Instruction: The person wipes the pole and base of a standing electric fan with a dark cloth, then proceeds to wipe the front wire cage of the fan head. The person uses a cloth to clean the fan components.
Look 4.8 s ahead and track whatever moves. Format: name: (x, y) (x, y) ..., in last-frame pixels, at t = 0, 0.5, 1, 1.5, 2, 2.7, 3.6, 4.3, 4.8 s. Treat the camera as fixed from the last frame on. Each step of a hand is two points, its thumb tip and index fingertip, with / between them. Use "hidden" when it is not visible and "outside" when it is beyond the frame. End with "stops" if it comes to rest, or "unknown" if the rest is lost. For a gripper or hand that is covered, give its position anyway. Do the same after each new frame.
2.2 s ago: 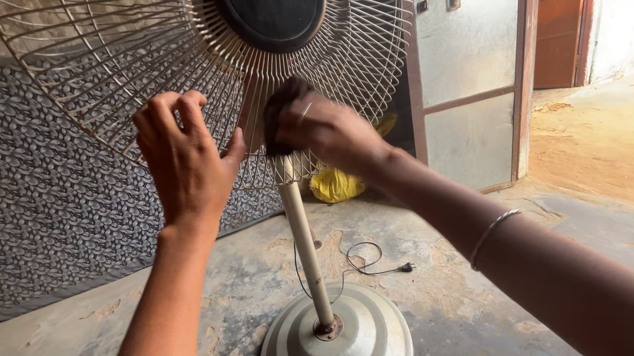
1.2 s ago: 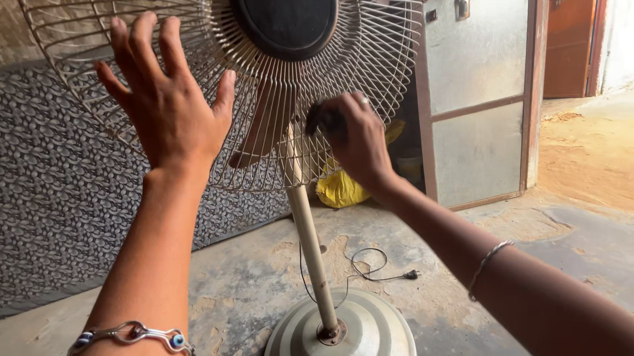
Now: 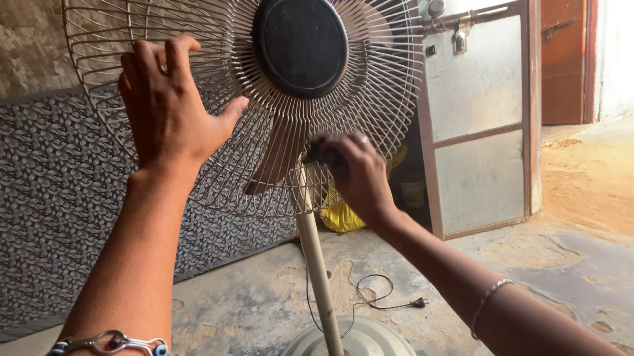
dark brown cloth: (324, 152) (267, 92) (248, 103) (258, 156) (225, 143) (223, 132) (231, 98) (198, 99) (244, 66)
left hand: (238, 100)/(188, 53) (233, 98)/(189, 56) (218, 82)/(193, 59) (195, 81)/(188, 53) (182, 75)/(186, 49) (180, 149)/(164, 131) (197, 155)/(151, 123) (198, 151)/(145, 118) (195, 149)/(151, 119)
right hand: (330, 151)/(322, 141) (272, 106)/(269, 89) (254, 112)/(239, 104) (256, 174)/(237, 170) (206, 157)/(194, 155) (231, 151)/(206, 142) (232, 118)/(213, 102) (188, 116)/(172, 96) (241, 93)/(226, 76)

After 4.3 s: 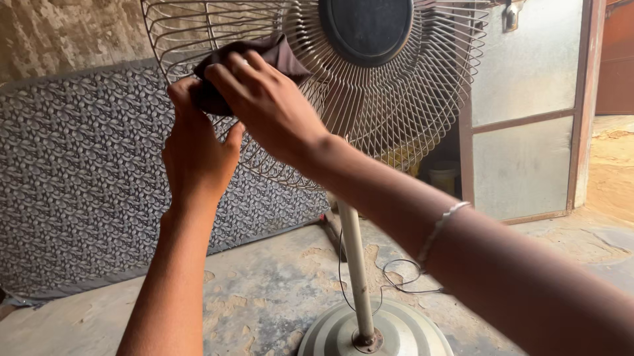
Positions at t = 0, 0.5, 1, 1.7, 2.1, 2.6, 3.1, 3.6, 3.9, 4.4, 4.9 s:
dark brown cloth: (248, 69) (295, 36) (287, 56) (284, 59) (272, 77) (297, 70) (297, 67) (261, 97) (320, 55) (313, 80) (306, 125)
left hand: (244, 122)/(198, 86) (240, 120)/(204, 87) (245, 120)/(209, 90) (240, 122)/(204, 89) (257, 127)/(207, 87) (245, 126)/(221, 97) (232, 145)/(210, 115) (233, 145)/(216, 108) (241, 149)/(217, 102) (260, 161)/(238, 121) (269, 150)/(242, 119)
right hand: (236, 85)/(223, 65) (288, 64)/(276, 46) (284, 79)/(267, 73) (290, 88)/(269, 80) (264, 105)/(254, 95) (292, 98)/(277, 90) (293, 99)/(280, 93) (260, 121)/(243, 116) (314, 86)/(300, 74) (316, 110)/(298, 104) (308, 150)/(293, 144)

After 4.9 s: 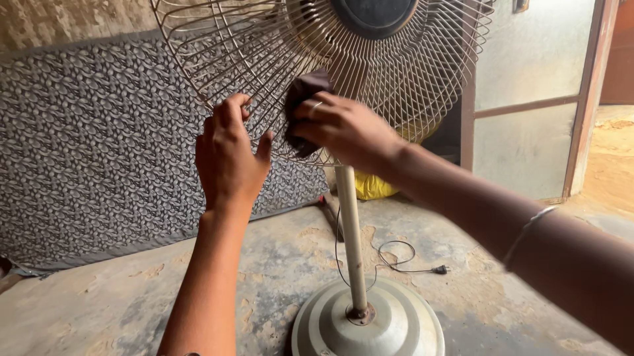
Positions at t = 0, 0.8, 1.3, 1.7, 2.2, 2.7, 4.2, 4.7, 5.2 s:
dark brown cloth: (306, 109) (342, 80) (344, 93) (324, 175) (324, 141) (377, 62) (359, 62) outside (369, 57)
left hand: (269, 134)/(242, 101) (292, 152)/(272, 110) (292, 149)/(271, 111) (288, 153)/(277, 107) (310, 83)/(272, 41) (303, 98)/(275, 58) outside outside outside
right hand: (308, 134)/(293, 128) (332, 111)/(325, 102) (333, 109)/(326, 93) (320, 173)/(314, 161) (338, 145)/(344, 135) (380, 73)/(400, 42) (362, 47)/(366, 15) outside (365, 73)/(369, 42)

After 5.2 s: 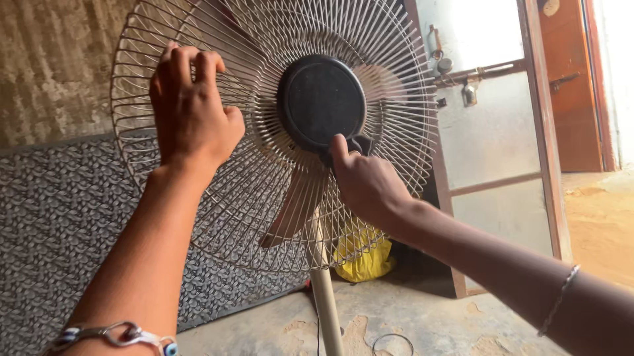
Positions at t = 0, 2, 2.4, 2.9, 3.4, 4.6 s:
dark brown cloth: (349, 148) (377, 130) (273, 127) (304, 196) (319, 152) (366, 162)
left hand: (220, 105)/(214, 68) (253, 95)/(212, 49) (267, 138)/(241, 90) (277, 184)/(253, 141) (282, 210)/(267, 173) (333, 204)/(307, 150)
right hand: (346, 163)/(347, 135) (383, 127)/(396, 86) (271, 122)/(288, 103) (304, 221)/(295, 207) (305, 159)/(320, 141) (369, 151)/(385, 124)

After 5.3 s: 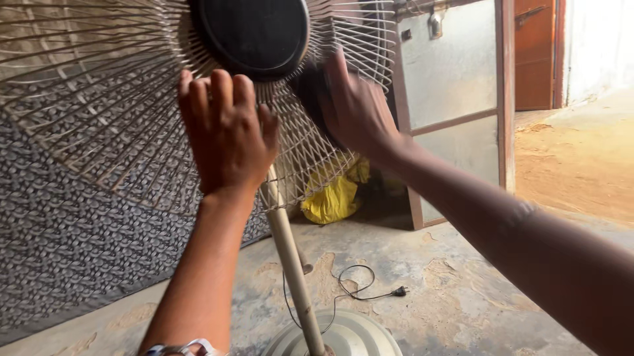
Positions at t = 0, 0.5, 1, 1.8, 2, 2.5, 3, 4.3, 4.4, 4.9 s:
dark brown cloth: (313, 92) (362, 148) (304, 144) (210, 156) (72, 65) (115, 46) outside outside (93, 15) outside
left hand: (255, 100)/(242, 94) (242, 105)/(221, 98) (240, 105)/(219, 99) (199, 176)/(195, 128) (76, 91)/(49, 77) (104, 58)/(77, 13) outside (85, 24)/(100, 4) (97, 42)/(108, 27) outside
right hand: (322, 89)/(332, 54) (359, 136)/(372, 126) (295, 135)/(316, 120) (182, 143)/(194, 120) (95, 91)/(91, 36) (130, 77)/(108, 2) (120, 62)/(126, 20) (120, 35)/outside (126, 40)/outside (100, 30)/(144, 22)

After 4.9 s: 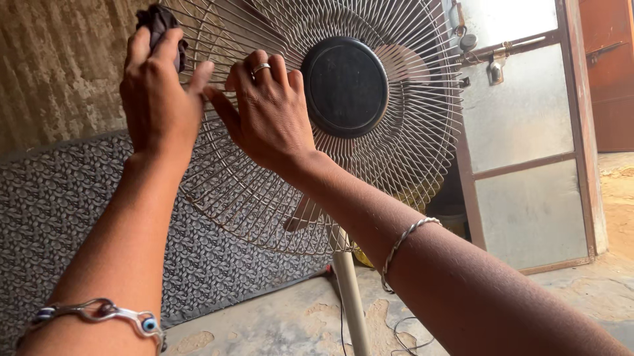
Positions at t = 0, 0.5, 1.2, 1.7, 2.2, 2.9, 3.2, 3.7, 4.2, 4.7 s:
dark brown cloth: (160, 34) (183, 75) (202, 118) hidden hidden (188, 111) (221, 133) (214, 47) (161, 48) (196, 118)
left hand: (192, 61)/(174, 35) (175, 88)/(189, 82) (199, 129)/(210, 118) (182, 55)/(163, 61) (220, 147)/(209, 160) (208, 129)/(191, 135) (217, 125)/(197, 130) (210, 67)/(209, 50) (143, 58)/(140, 26) (180, 152)/(190, 149)
right hand: (207, 93)/(238, 84) (241, 96)/(236, 80) (233, 93)/(238, 69) (233, 94)/(238, 71) (233, 94)/(242, 68) (224, 82)/(249, 66) (241, 85)/(251, 61) (243, 93)/(252, 62) (246, 96)/(248, 71) (250, 97)/(247, 70)

